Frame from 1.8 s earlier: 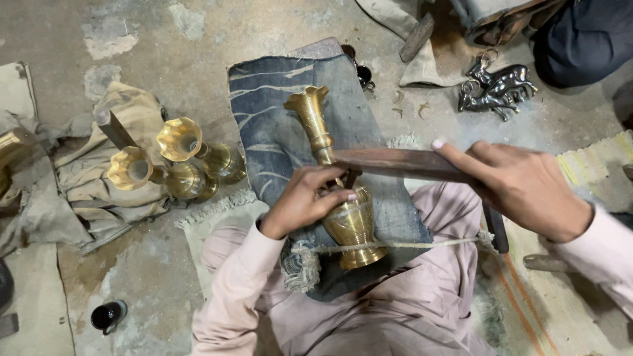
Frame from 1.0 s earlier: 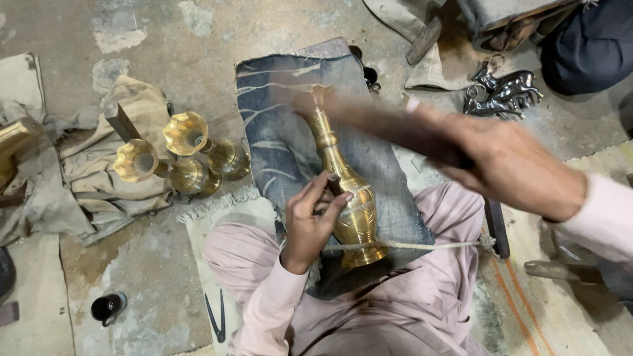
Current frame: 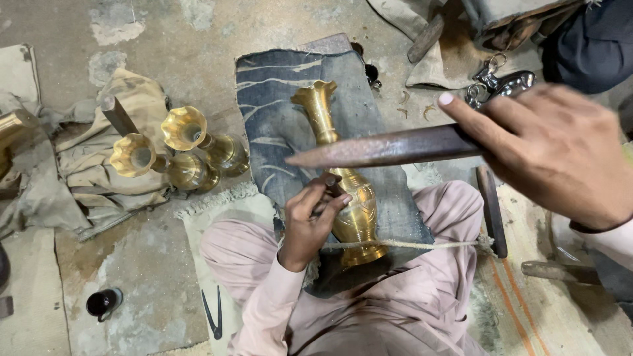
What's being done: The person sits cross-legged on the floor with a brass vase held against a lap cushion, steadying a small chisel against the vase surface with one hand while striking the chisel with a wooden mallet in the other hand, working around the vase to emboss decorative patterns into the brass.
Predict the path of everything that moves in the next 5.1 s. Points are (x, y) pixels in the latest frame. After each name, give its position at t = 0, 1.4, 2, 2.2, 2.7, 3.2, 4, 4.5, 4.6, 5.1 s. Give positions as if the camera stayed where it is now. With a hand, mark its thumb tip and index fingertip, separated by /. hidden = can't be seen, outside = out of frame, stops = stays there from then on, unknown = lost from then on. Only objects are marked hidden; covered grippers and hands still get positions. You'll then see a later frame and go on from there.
wooden mallet stick: (405, 146) (387, 170) (386, 175) (401, 166) (409, 172) (453, 173) (508, 108) (480, 114) (423, 165) (438, 161)
small metal chisel: (330, 187) (334, 198) (334, 203) (338, 196) (331, 197) (357, 168) (362, 168) (364, 174) (364, 177) (369, 179)
left hand: (346, 198)/(338, 178) (350, 201)/(347, 191) (346, 206)/(343, 190) (349, 207)/(343, 192) (341, 202)/(341, 191) (364, 190)/(364, 155) (367, 187)/(360, 151) (366, 190)/(364, 158) (367, 193)/(361, 171) (372, 196)/(374, 166)
right hand: (484, 135)/(449, 94) (436, 168)/(418, 123) (434, 173)/(413, 132) (437, 173)/(416, 137) (462, 192)/(445, 149) (456, 224)/(477, 185) (494, 157)/(517, 112) (458, 185)/(471, 149) (456, 187)/(468, 144) (459, 188)/(475, 139)

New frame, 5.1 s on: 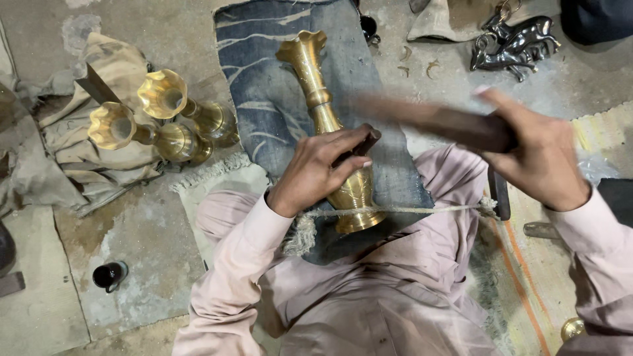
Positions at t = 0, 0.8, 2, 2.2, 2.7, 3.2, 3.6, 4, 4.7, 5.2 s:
wooden mallet stick: (440, 123) (461, 133) (442, 154) (447, 155) (461, 147) (461, 118) (454, 126) (481, 106) (399, 105) (395, 74)
small metal chisel: (366, 144) (371, 145) (368, 161) (367, 163) (365, 165) (342, 134) (366, 140) (367, 138) (343, 141) (342, 151)
left hand: (369, 162)/(372, 130) (369, 167)/(372, 137) (366, 176)/(373, 154) (365, 179)/(372, 157) (362, 180)/(370, 150) (355, 156)/(352, 125) (369, 160)/(381, 123) (367, 163)/(379, 125) (354, 153)/(349, 129) (352, 160)/(348, 144)
right hand: (462, 151)/(481, 96) (465, 161)/(483, 111) (467, 172)/(473, 139) (466, 167)/(473, 134) (462, 170)/(479, 129) (477, 170)/(496, 120) (485, 169)/(493, 119) (484, 155)/(496, 104) (448, 131)/(445, 69) (453, 138)/(442, 80)

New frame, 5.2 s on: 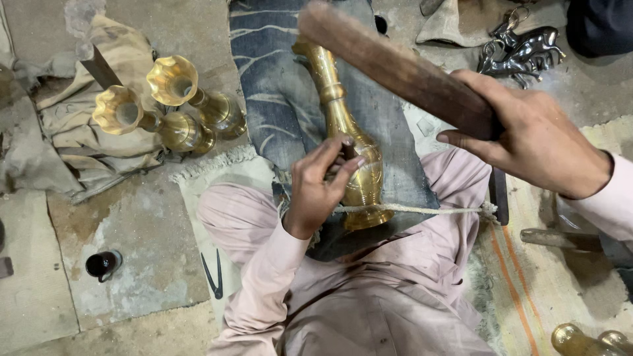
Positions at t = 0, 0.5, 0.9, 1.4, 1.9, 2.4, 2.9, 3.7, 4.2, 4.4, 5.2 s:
wooden mallet stick: (405, 74) (404, 122) (409, 128) (420, 124) (440, 117) (468, 88) (433, 88) (425, 66) (421, 122) (433, 130) (466, 127)
small metal chisel: (347, 149) (347, 151) (350, 153) (356, 146) (360, 130) (361, 133) (349, 141) (348, 146) (352, 149) (352, 145) (368, 144)
left hand: (357, 158)/(354, 142) (360, 162)/(350, 149) (360, 167)/(353, 153) (362, 164)/(359, 136) (361, 152)/(358, 117) (364, 152)/(366, 114) (358, 154)/(351, 125) (358, 159)/(349, 134) (358, 162)/(351, 137) (362, 160)/(358, 130) (371, 162)/(371, 130)
right hand: (459, 141)/(452, 82) (456, 140)/(447, 83) (456, 144)/(452, 88) (478, 152)/(464, 103) (501, 154)/(493, 98) (459, 132)/(474, 80) (461, 129)/(449, 75) (455, 140)/(447, 79) (463, 149)/(468, 88) (482, 165)/(482, 114) (473, 159)/(491, 120)

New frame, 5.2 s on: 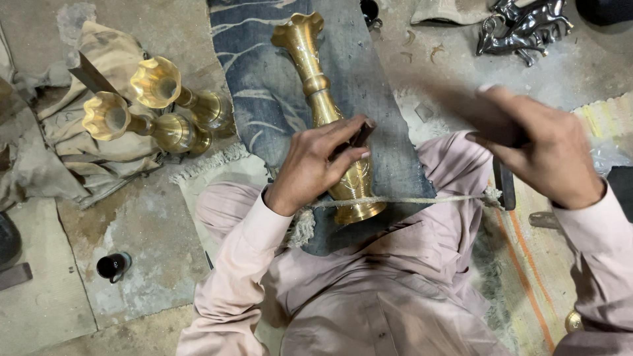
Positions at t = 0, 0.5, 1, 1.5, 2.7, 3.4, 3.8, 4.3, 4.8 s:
wooden mallet stick: (465, 111) (448, 115) (503, 73) (463, 137) (435, 144) (462, 109) (465, 94) (444, 66) (438, 46)
small metal chisel: (362, 134) (366, 141) (367, 144) (368, 151) (364, 161) (332, 139) (337, 138) (336, 140) (332, 140)
left hand: (366, 153)/(365, 120) (370, 158)/(371, 122) (368, 164)/(371, 128) (366, 169)/(372, 140) (362, 173)/(366, 150) (351, 151)/(339, 118) (352, 147)/(341, 119) (347, 150)/(338, 126) (343, 148)/(333, 124)
right hand: (474, 143)/(491, 102) (464, 156)/(478, 101) (470, 155)/(492, 100) (471, 156)/(480, 120) (486, 166)/(488, 113) (504, 169)/(518, 111) (534, 136)/(546, 77) (524, 112)/(513, 68) (507, 104)/(511, 32)

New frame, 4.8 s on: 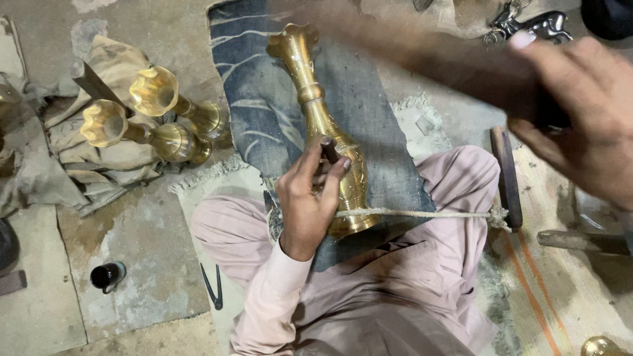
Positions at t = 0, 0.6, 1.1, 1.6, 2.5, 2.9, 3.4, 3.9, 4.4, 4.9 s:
wooden mallet stick: (435, 57) (415, 71) (426, 72) (399, 136) (435, 131) (421, 133) (474, 108) (462, 164) (431, 189) (444, 199)
small metal chisel: (329, 151) (329, 158) (329, 163) (330, 171) (332, 162) (336, 162) (358, 153) (382, 165) (386, 174) (390, 173)
left hand: (341, 159)/(331, 135) (341, 165)/(328, 145) (342, 168)/(326, 150) (343, 174)/(332, 169) (347, 168)/(326, 154) (350, 169)/(335, 155) (363, 170)/(362, 141) (380, 184)/(399, 152) (369, 191)/(394, 167) (375, 191)/(398, 179)
right hand: (508, 115)/(508, 43) (502, 127)/(471, 74) (493, 125)/(485, 60) (508, 147)/(477, 98) (545, 136)/(513, 108) (498, 157)/(495, 106) (489, 161)/(506, 112) (450, 219)/(469, 188) (445, 228)/(475, 199) (442, 236)/(469, 209)

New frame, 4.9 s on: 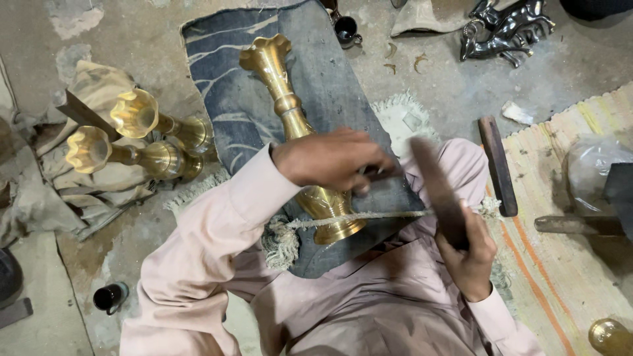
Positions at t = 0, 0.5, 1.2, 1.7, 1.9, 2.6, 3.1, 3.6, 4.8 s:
wooden mallet stick: (439, 193) (459, 173) (446, 146) (436, 109) (407, 138) (405, 112) (419, 111) (413, 69) (447, 58)
small metal chisel: (381, 172) (379, 168) (326, 150) (326, 157) (327, 162) (309, 162) (329, 151) (331, 150) (343, 154)
left hand: (368, 192)/(390, 178) (366, 189)/(395, 157) (341, 168)/(327, 136) (336, 168)/(321, 140) (340, 168)/(327, 153) (319, 168)/(302, 145) (340, 167)/(331, 137) (342, 166)/(328, 133) (352, 171)/(343, 138)
right hand: (441, 230)/(464, 201) (456, 217)/(493, 186) (483, 187)/(494, 146) (521, 141)/(516, 96) (505, 144)/(484, 104) (502, 134)/(476, 83) (519, 117)/(504, 77) (482, 131)/(476, 69) (472, 150)/(478, 88)

